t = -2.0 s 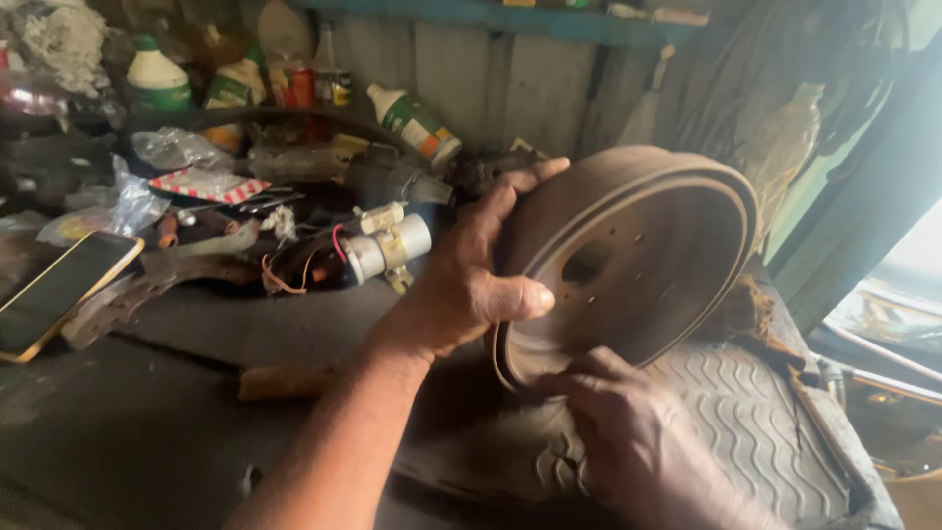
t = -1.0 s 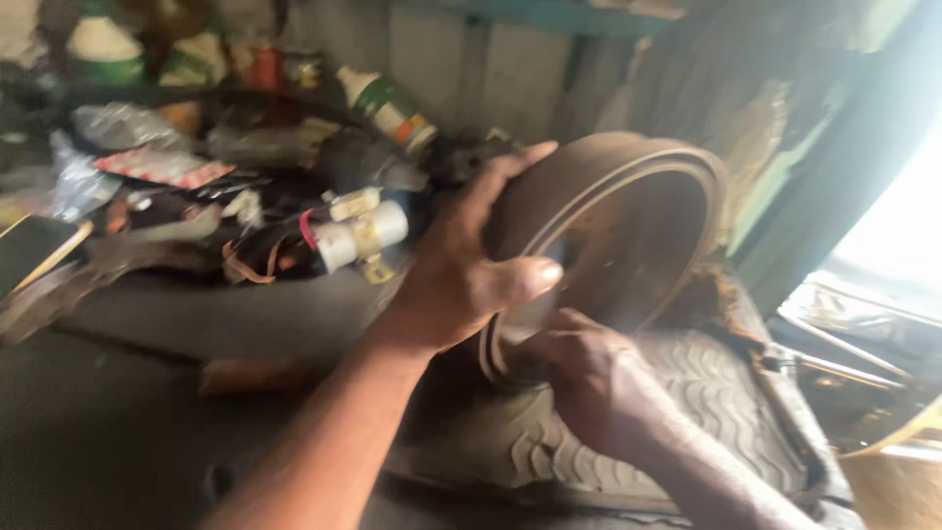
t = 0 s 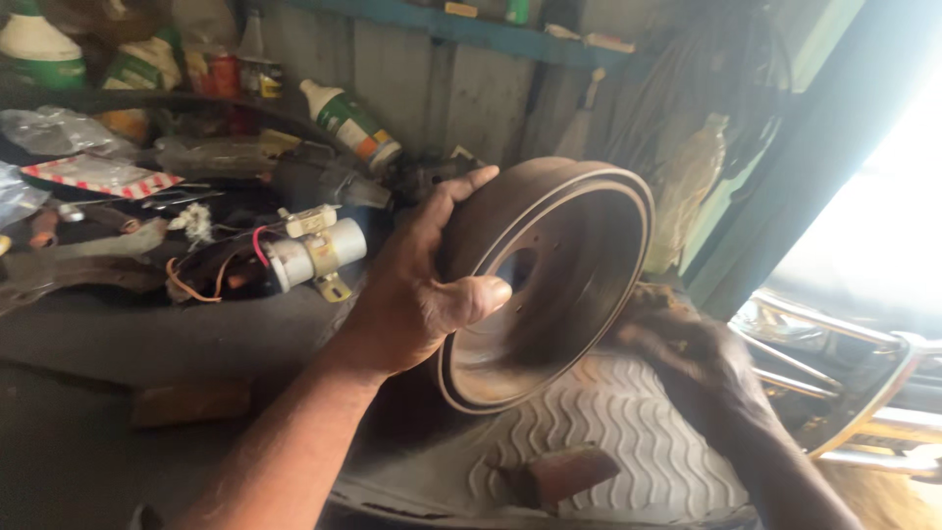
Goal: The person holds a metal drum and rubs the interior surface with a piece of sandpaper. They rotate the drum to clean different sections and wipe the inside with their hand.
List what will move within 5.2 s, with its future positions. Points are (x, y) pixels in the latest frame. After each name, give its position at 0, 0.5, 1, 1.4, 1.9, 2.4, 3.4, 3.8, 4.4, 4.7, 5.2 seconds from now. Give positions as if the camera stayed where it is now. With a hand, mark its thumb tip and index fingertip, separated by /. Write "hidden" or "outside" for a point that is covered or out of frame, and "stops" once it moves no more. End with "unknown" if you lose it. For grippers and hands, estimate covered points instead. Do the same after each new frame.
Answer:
dirty brown rag: (651, 309) (706, 290) (488, 285) (514, 333) (510, 338) (586, 266) (561, 323) (495, 369) (558, 226) (603, 228) (500, 378)
left hand: (497, 293)/(492, 178) (499, 285)/(487, 179) (494, 259)/(486, 168) (505, 283)/(493, 180) (512, 276)/(492, 177) (532, 277)/(503, 164) (525, 274)/(504, 169) (514, 269)/(496, 171) (511, 271)/(500, 175) (527, 281)/(514, 174) (511, 277)/(497, 171)
right hand: (627, 336)/(632, 330) (723, 293)/(711, 278) (476, 305)/(473, 249) (552, 330)/(524, 325) (542, 357)/(501, 338) (549, 317)/(565, 284) (564, 330)/(536, 292) (496, 392)/(464, 356) (518, 317)/(491, 274) (560, 296)/(553, 252) (504, 410)/(485, 385)

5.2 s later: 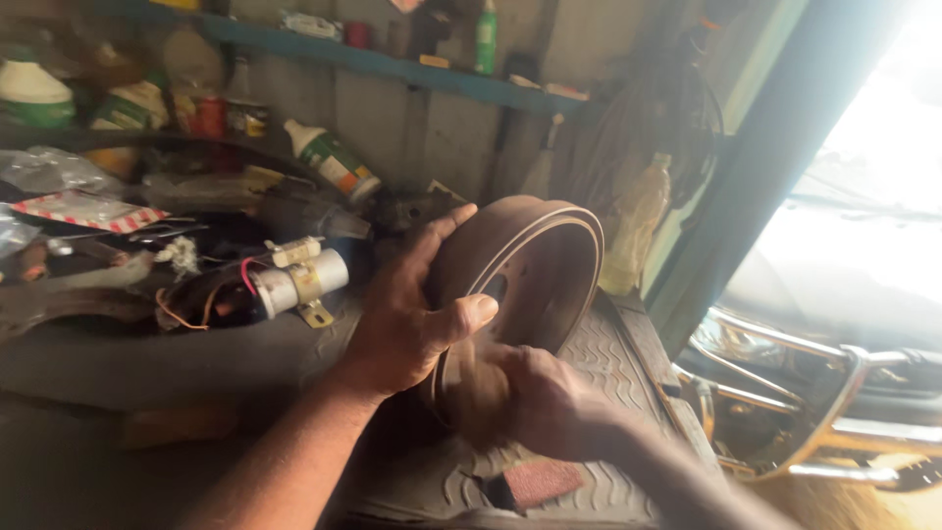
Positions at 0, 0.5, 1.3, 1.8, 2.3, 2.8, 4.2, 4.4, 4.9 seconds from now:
rusty metal brake drum: (515, 306) (517, 306) (484, 309) (465, 316) (469, 297) (470, 305) (594, 296) (551, 286) (551, 291)
reddish piece of sandpaper: (540, 481) (540, 481) (540, 481) (540, 481) (540, 481) (540, 481) (540, 481) (540, 481) (619, 449)
dirty brown rag: (478, 395) (508, 283) (626, 313) (578, 322) (591, 334) stops
left hand: (486, 304)/(474, 212) (488, 298)/(472, 214) (447, 272)/(427, 220) (377, 272)/(389, 263) (355, 254)/(385, 246) (399, 226)/(425, 220) (552, 338)/(594, 214) (529, 306)/(545, 192) (529, 330)/(565, 204)
right hand: (484, 426)/(466, 404) (487, 311)/(480, 263) (610, 337)/(621, 332) (589, 316)/(593, 306) (538, 317)/(529, 302) (552, 306)/(519, 321) (552, 293)/(545, 302) (590, 296)/(590, 285) (602, 458)/(616, 430)

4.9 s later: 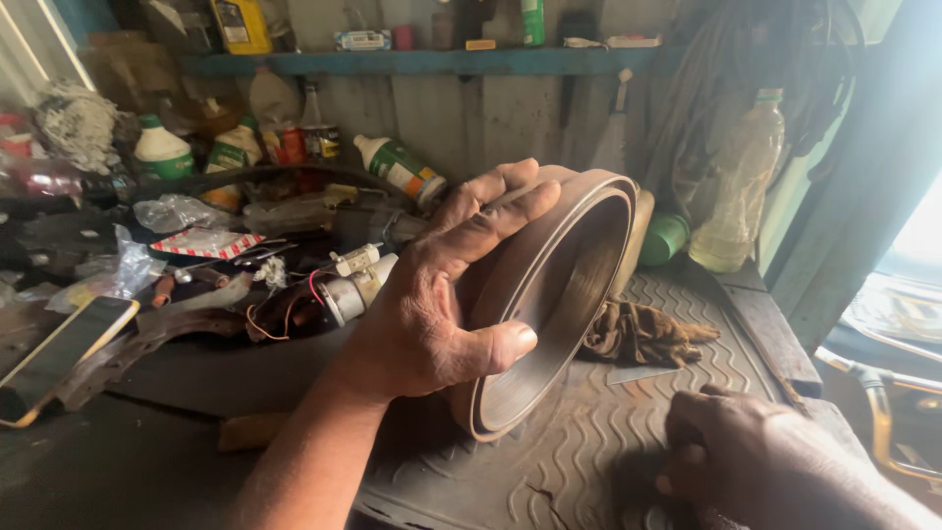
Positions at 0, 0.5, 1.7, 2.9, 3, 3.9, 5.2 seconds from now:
rusty metal brake drum: (542, 299) (538, 303) (530, 300) (553, 271) (541, 293) (529, 302) (517, 297)
reddish piece of sandpaper: (670, 478) hidden hidden hidden hidden hidden (563, 393)
left hand: (519, 346)/(552, 197) (522, 357)/(552, 206) (512, 357)/(540, 212) (591, 345)/(521, 179) (526, 323)/(506, 182) (505, 325)/(513, 198) (473, 314)/(483, 187)
right hand: (672, 481)/(692, 447) (633, 436)/(604, 398) (569, 431)/(541, 392) (465, 396)/(473, 382) (475, 450)/(475, 406) (522, 485)/(514, 403) (568, 396)/(562, 375)

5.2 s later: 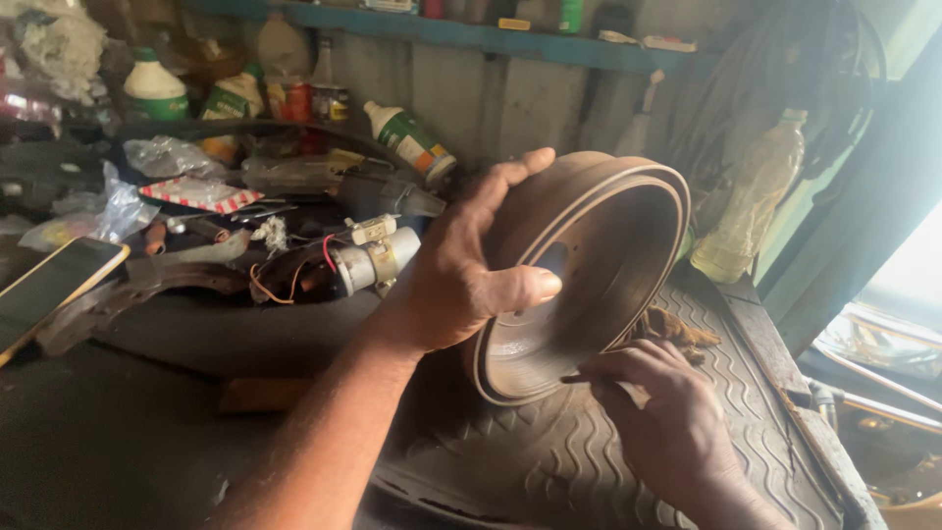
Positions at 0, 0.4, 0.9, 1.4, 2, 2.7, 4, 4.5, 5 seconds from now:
reddish piece of sandpaper: (578, 377) (533, 362) hidden hidden hidden hidden (575, 327) (582, 327) (560, 356)
left hand: (541, 285)/(546, 162) (540, 289)/(538, 155) (537, 295)/(544, 159) (528, 295)/(536, 163) (537, 305)/(543, 163) (537, 305)/(544, 168) (539, 295)/(537, 167) (542, 298)/(541, 159) (547, 303)/(547, 160)
right hand: (591, 379)/(586, 358) (569, 383)/(530, 364) (567, 363)/(521, 351) (578, 353)/(537, 334) (571, 360)/(537, 341) (579, 356)/(564, 349) (592, 363)/(569, 303) (598, 345)/(578, 319) (572, 353)/(572, 343)

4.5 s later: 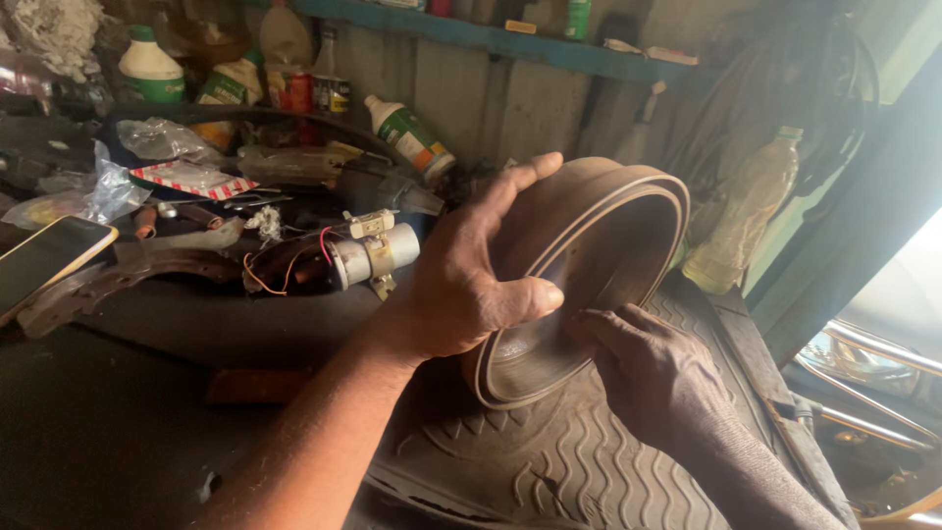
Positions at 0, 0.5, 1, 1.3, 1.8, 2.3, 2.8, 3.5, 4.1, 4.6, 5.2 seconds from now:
reddish piece of sandpaper: (578, 330) (553, 357) hidden hidden hidden hidden hidden hidden hidden hidden (520, 388)
right hand: (594, 348)/(574, 322) (565, 354)/(565, 345) (566, 357)/(546, 345) (580, 355)/(550, 336) (571, 361)/(549, 357) (544, 363)/(534, 355) (554, 355)/(533, 343) (552, 342)/(546, 339) (531, 370)/(517, 352) (532, 369)/(507, 366) (574, 373)/(543, 371)

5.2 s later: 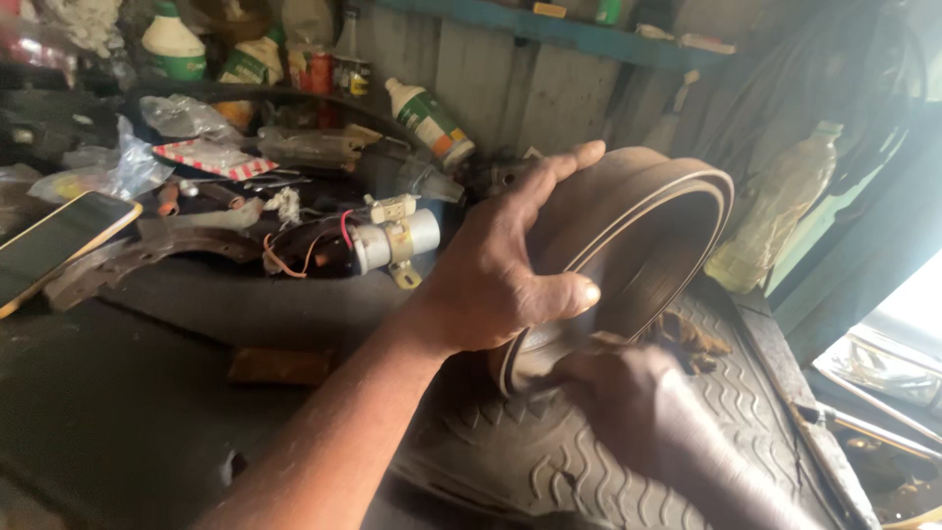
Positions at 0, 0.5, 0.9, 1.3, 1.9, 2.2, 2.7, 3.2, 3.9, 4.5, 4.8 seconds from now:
rusty metal brake drum: (614, 268) (618, 267) (609, 264) (601, 266) (589, 269) (632, 277) (617, 275) (627, 278) (631, 273) (644, 275) (643, 278)
reddish piece of sandpaper: (542, 383) (583, 354) hidden hidden hidden hidden (561, 367) (563, 365) hidden hidden hidden
left hand: (583, 296)/(595, 148) (588, 296)/(596, 150) (584, 293)/(592, 149) (610, 283)/(573, 132) (610, 263)/(553, 149) (596, 300)/(604, 156) (582, 287)/(587, 156) (614, 289)/(596, 158) (580, 293)/(602, 161) (583, 310)/(626, 169) (589, 319)/(628, 174)
right hand: (597, 370)/(565, 367) (580, 352)/(584, 350) (541, 367)/(543, 365) (498, 398)/(522, 379) (534, 390)/(514, 370) (603, 361)/(586, 354) (607, 391)/(553, 362) (592, 395)/(552, 362) (589, 365)/(562, 351) (589, 357)/(559, 339) (569, 362)/(555, 350)

